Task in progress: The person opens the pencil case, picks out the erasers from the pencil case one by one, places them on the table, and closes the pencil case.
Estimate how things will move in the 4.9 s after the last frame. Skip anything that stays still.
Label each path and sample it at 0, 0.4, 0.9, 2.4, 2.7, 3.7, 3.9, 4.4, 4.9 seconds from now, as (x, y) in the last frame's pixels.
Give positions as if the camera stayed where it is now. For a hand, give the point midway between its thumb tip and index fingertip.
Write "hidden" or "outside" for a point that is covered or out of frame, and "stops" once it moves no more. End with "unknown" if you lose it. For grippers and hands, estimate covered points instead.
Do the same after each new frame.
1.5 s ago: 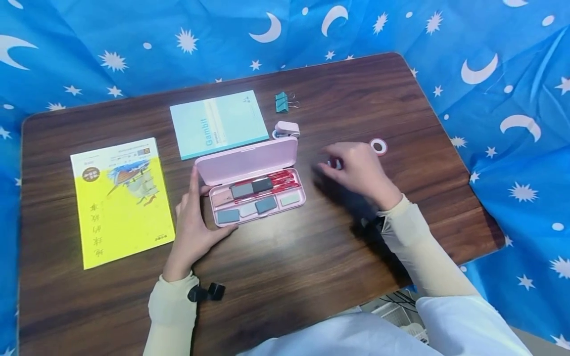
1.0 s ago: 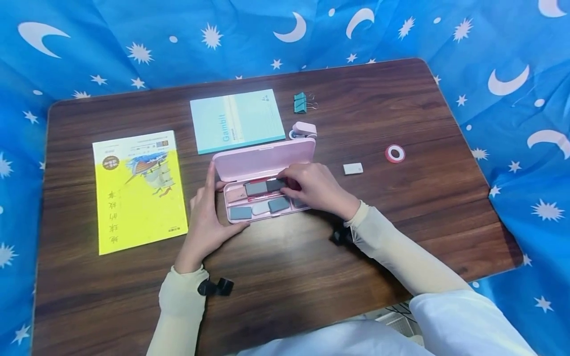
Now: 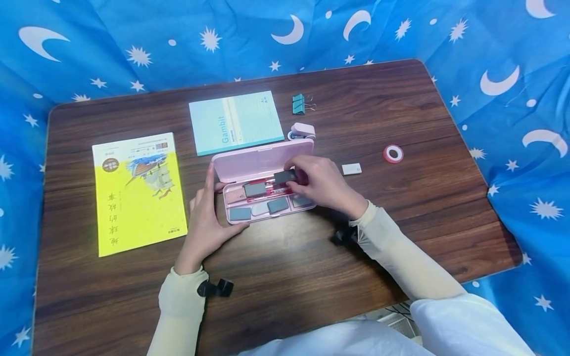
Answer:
black eraser: (285, 176) (304, 169) (325, 166) stops
gray eraser: (255, 189) (255, 189) (255, 189) (255, 189) (255, 191) (312, 170) (330, 174) (353, 184) (355, 185)
right hand: (292, 177) (310, 169) (332, 165) (285, 184) (266, 190) (320, 172) (339, 173) (362, 185) (362, 185)

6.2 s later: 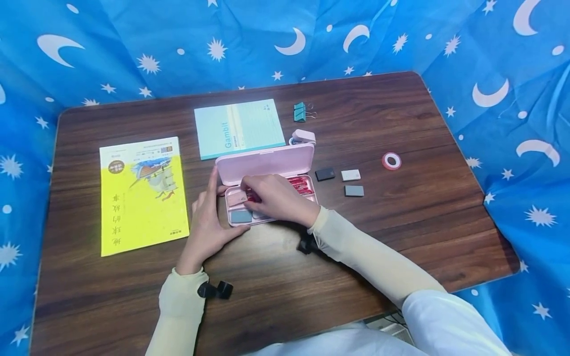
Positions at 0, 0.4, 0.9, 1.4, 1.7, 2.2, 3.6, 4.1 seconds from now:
pink eraser: (237, 198) (236, 199) (282, 186) (330, 188) (330, 187) (330, 186) hidden hidden
right hand: (249, 199) (244, 199) (290, 187) (337, 189) (338, 189) (336, 188) (310, 205) (311, 205)

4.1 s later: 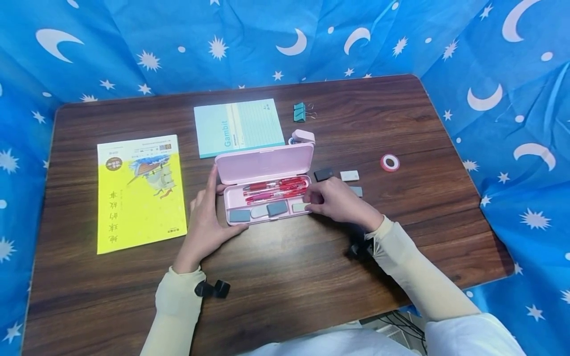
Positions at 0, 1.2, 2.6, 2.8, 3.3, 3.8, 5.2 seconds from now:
pale green eraser: (301, 207) (355, 199) hidden (355, 204) stops
dark blue-gray eraser: (277, 208) (277, 208) (277, 208) (277, 208) (275, 210) (274, 210) (333, 207)
right hand: (310, 205) (364, 198) (312, 199) (293, 204) (287, 207) (287, 210) (346, 203)

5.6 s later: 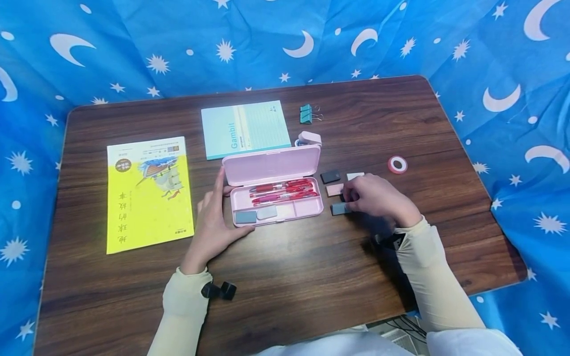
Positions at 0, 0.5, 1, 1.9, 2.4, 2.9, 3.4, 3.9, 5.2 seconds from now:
white rounded eraser: (266, 213) (266, 213) (266, 213) (264, 210) (265, 213) (295, 209) (366, 218) stops
right hand: (352, 205) (348, 202) (289, 209) (274, 210) (272, 209) (307, 206) (376, 215) (377, 215) (257, 214)

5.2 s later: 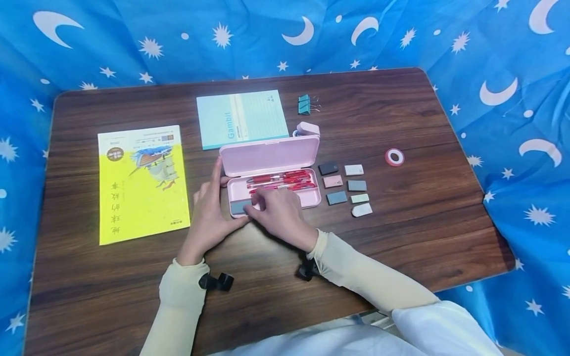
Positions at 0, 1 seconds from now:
blue-gray eraser: (240, 207) (319, 198)
right hand: (254, 207) (324, 195)

